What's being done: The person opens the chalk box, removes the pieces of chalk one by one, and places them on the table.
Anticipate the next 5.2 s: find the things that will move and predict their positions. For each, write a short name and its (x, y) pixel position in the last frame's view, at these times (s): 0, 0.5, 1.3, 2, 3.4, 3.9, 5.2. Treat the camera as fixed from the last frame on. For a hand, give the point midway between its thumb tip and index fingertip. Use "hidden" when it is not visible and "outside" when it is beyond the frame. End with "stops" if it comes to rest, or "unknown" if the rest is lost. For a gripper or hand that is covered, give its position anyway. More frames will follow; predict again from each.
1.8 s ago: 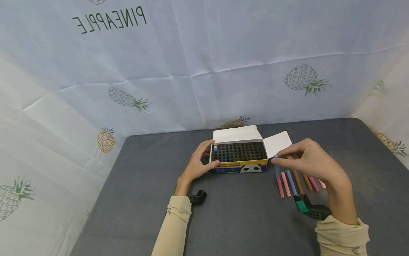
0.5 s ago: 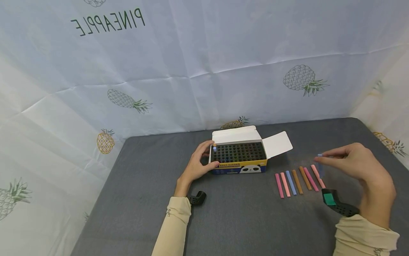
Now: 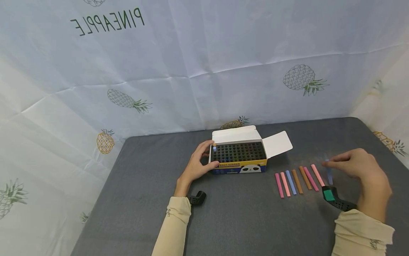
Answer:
right hand: (332, 164) (326, 165) (326, 167) (328, 162) (304, 129) (280, 130) (223, 142)

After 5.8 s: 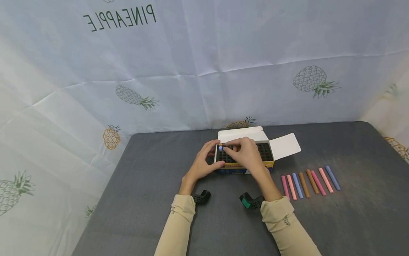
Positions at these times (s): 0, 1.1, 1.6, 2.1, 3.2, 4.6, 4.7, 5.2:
blue chalk stick: (220, 149) (220, 147) (219, 145) (219, 145) (224, 149) (242, 171) (245, 171) (259, 171)
right hand: (224, 148) (220, 148) (218, 143) (218, 144) (222, 147) (240, 171) (243, 172) (257, 170)

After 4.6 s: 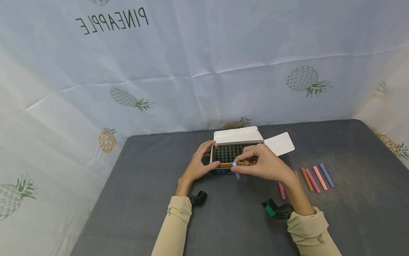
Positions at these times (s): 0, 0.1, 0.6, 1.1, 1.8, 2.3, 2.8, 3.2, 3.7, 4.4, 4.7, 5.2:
blue chalk stick: (236, 171) (239, 171) (253, 169) (260, 169) (274, 167) (296, 162) (315, 163) (328, 165) (341, 173) (338, 173) stops
right hand: (234, 171) (237, 171) (251, 169) (258, 169) (275, 165) (298, 160) (315, 158) (328, 159) (345, 165) (338, 163) (334, 165) (335, 166)

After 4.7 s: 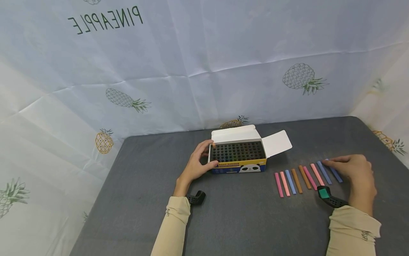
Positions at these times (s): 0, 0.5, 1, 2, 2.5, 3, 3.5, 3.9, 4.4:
right hand: (331, 163) (332, 164) (332, 163) (326, 138) (313, 132) (298, 130) (276, 130) (254, 132) (236, 137)

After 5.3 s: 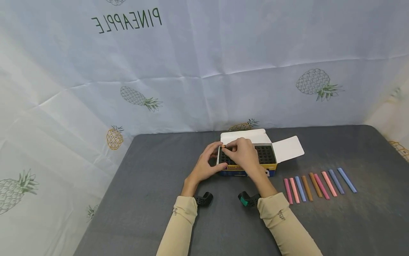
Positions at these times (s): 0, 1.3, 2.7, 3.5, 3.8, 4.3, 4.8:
orange chalk stick: (224, 146) (222, 142) (231, 152) (238, 157) (244, 157) (258, 157) (276, 158)
right hand: (223, 148) (221, 143) (229, 148) (236, 153) (243, 155) (256, 155) (277, 157)

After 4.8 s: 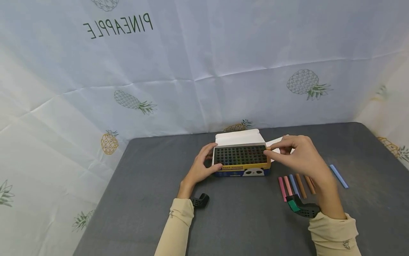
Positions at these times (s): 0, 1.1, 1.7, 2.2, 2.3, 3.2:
orange chalk stick: (268, 157) (318, 158) (347, 169) (352, 174) (353, 174) (348, 176)
right hand: (269, 156) (320, 153) (353, 162) (358, 168) (358, 168) (348, 168)

